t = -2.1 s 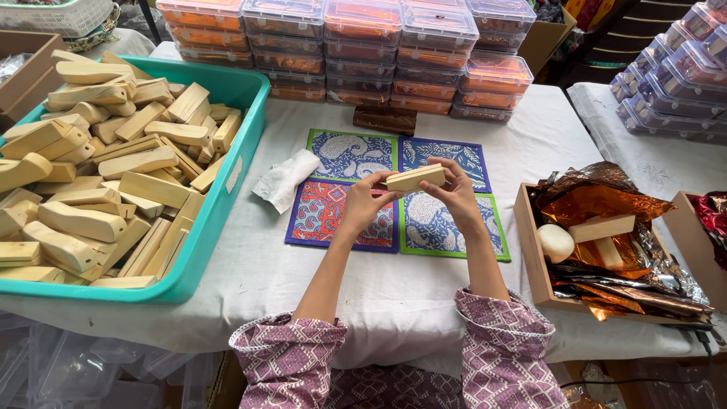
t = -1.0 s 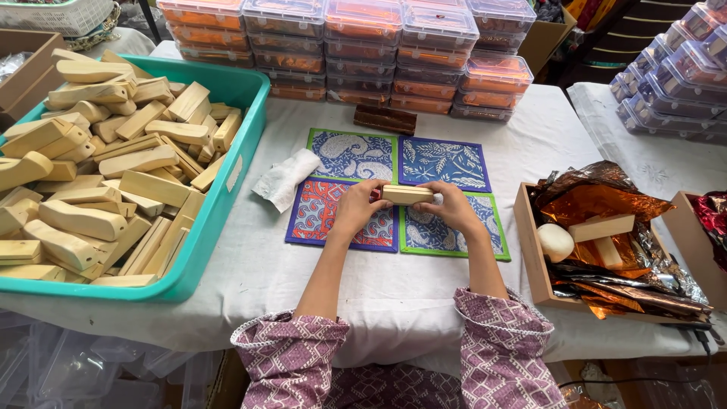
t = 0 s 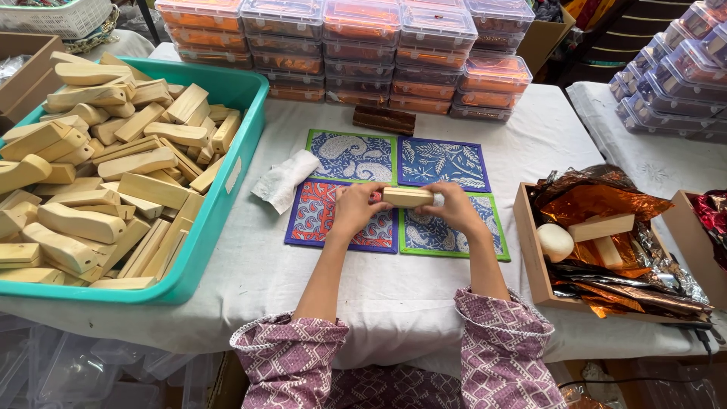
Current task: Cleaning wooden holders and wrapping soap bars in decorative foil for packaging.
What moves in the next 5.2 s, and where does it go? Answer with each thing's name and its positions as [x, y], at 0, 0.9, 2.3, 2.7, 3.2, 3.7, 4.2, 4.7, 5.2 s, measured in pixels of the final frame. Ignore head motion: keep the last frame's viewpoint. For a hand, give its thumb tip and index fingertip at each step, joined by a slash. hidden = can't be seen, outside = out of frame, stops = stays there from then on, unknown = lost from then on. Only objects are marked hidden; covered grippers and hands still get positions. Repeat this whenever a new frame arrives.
copper and silver foil sheet: [596, 206] [596, 206] [596, 206] [598, 204] [602, 199] [613, 199] [618, 187] [623, 142] [489, 196]
left hand: [392, 204]/[389, 181] [392, 184]/[378, 167] [394, 188]/[382, 174] [395, 188]/[384, 176] [394, 188]/[383, 177] [395, 189]/[385, 178] [396, 189]/[386, 177] [397, 189]/[385, 177] [377, 169]/[376, 154]
right hand: [416, 210]/[419, 188] [479, 158]/[524, 144] [510, 166]/[551, 168] [516, 166]/[567, 180] [524, 157]/[569, 165] [574, 134]/[608, 149] [579, 122]/[618, 133] [544, 106]/[617, 92] [386, 211]/[387, 186]

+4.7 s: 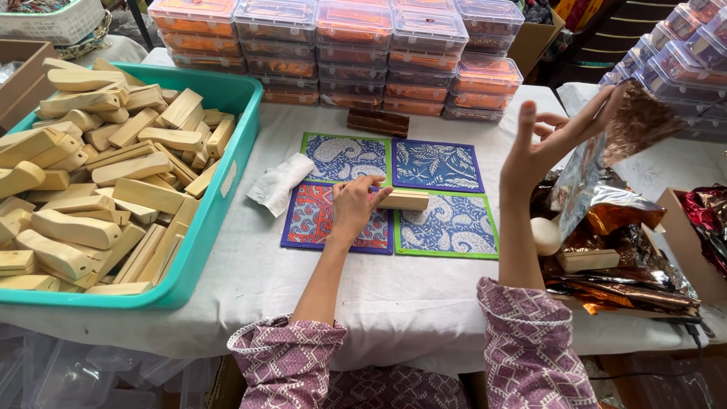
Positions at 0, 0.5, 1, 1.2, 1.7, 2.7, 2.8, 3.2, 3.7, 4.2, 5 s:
copper and silver foil sheet: [613, 142] [483, 196] [439, 200] [442, 203] [425, 205] [424, 211] [423, 212] [424, 211] [424, 217] [393, 172] [383, 201]
pale wooden holder: [596, 228] [596, 228] [596, 228] [596, 228] [580, 233] [712, 196] [698, 174] [632, 167] [615, 245] stops
orange and silver foil sheet: [619, 207] [619, 207] [619, 207] [619, 207] [619, 207] [612, 196] [612, 197] [588, 195] [591, 223] [614, 219] [614, 219]
left hand: [393, 190]/[381, 179] [373, 171]/[372, 156] [403, 197]/[401, 174] [388, 178]/[383, 168] [360, 168]/[358, 165] [361, 169]/[360, 167] [361, 169]/[360, 166] [361, 169]/[360, 166] [362, 171]/[362, 168] [346, 165]/[343, 166] [354, 169]/[346, 163]
right hand: [536, 107]/[607, 93] [382, 212]/[383, 188] [403, 209]/[402, 180] [501, 197]/[492, 180] [573, 237]/[561, 227] [687, 214]/[700, 207] [683, 197]/[703, 180] [645, 179]/[651, 154] [602, 222]/[606, 197] [423, 178]/[438, 149] [423, 187]/[444, 160]

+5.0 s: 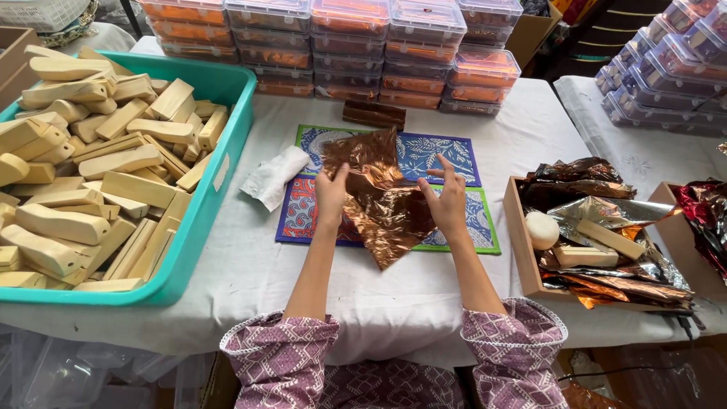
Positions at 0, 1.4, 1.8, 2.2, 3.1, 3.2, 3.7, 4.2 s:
pale wooden holder: hidden [445, 161] [410, 197] [411, 199] [408, 200] [409, 200] [398, 196] [397, 196]
copper and silver foil sheet: [378, 195] [406, 196] [382, 186] [385, 175] [394, 174] stops
left hand: [348, 163]/[340, 157] [399, 226]/[405, 197] [359, 180]/[330, 161] [372, 167]/[369, 141] [392, 208]/[391, 187] [391, 214]/[396, 186] [384, 208]/[377, 184] [383, 211]/[381, 182]
right hand: [419, 181]/[440, 154] [439, 172]/[454, 158] [411, 212]/[412, 188] [411, 214]/[411, 191] [407, 217]/[409, 195] [408, 215]/[410, 193] [409, 219]/[411, 187] [409, 215]/[412, 186]

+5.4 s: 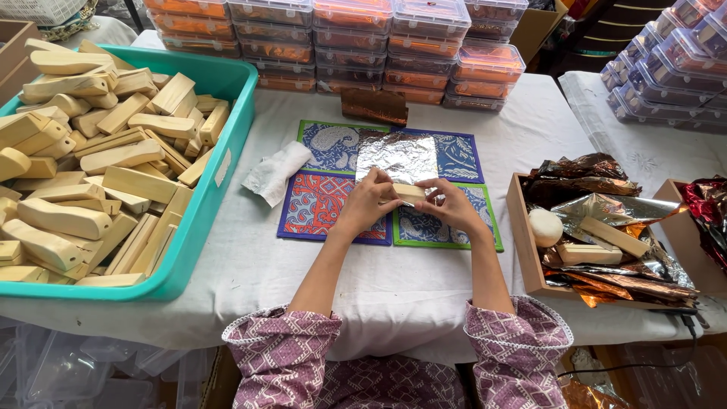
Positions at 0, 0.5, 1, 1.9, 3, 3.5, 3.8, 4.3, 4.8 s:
copper and silver foil sheet: [398, 166] [397, 167] [398, 168] [402, 177] [405, 176] [402, 178] [401, 178] [400, 181] [398, 184]
left hand: [401, 203]/[392, 199] [394, 202]/[391, 190] [391, 208]/[391, 186] [398, 211]/[390, 198] [401, 209]/[398, 191] [400, 203]/[395, 190] [399, 214]/[392, 190] [399, 214]/[384, 193] [401, 207]/[381, 185]

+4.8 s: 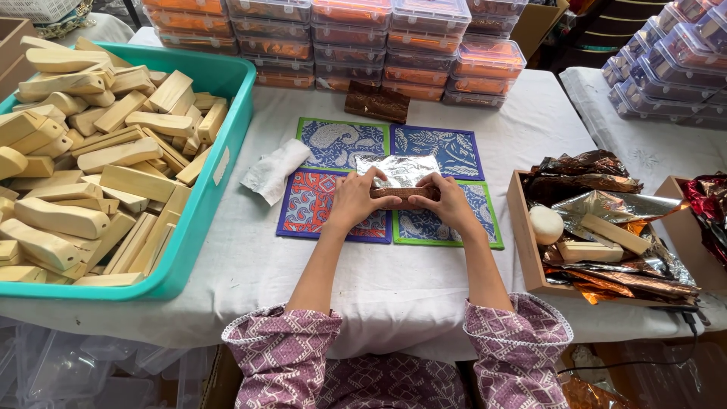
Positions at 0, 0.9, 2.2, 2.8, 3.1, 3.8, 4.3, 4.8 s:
copper and silver foil sheet: [399, 180] [400, 181] [405, 185] [404, 187] [402, 186] [406, 191] stops
left hand: [401, 203]/[381, 181] [400, 217]/[397, 187] [401, 205]/[383, 182] [401, 202]/[377, 189] [394, 192]/[373, 175] [398, 215]/[391, 183] [400, 205]/[389, 186] [400, 208]/[398, 185]
right hand: [410, 200]/[421, 187] [409, 197]/[419, 185] [410, 208]/[422, 190] [409, 202]/[422, 189] [410, 201]/[422, 189] [410, 197]/[423, 169] [406, 209]/[413, 184] [406, 207]/[414, 187]

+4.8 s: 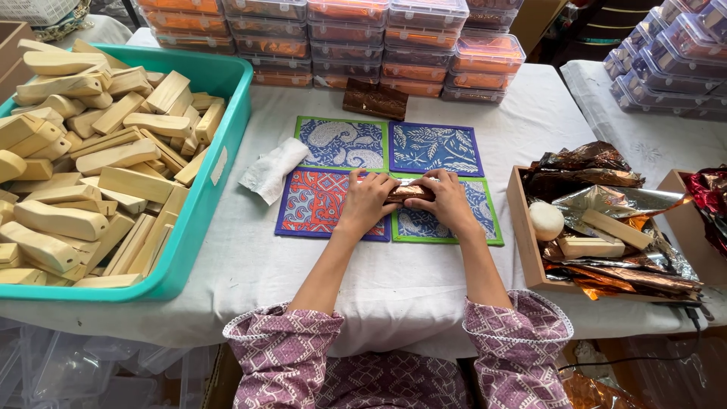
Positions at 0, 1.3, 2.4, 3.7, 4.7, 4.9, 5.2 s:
copper and silver foil sheet: [408, 192] [413, 166] [399, 183] [403, 194] [409, 198] stops
left hand: [399, 206]/[397, 183] [408, 177]/[405, 173] [377, 164]/[373, 162] [399, 177]/[389, 177] [408, 203]/[400, 190] [407, 203]/[400, 189] [404, 211]/[399, 188]
right hand: [405, 205]/[412, 185] [421, 172]/[417, 166] [412, 185]/[412, 177] [412, 189]/[414, 184] [410, 199]/[414, 188] [409, 213]/[412, 189] [410, 214]/[412, 190]

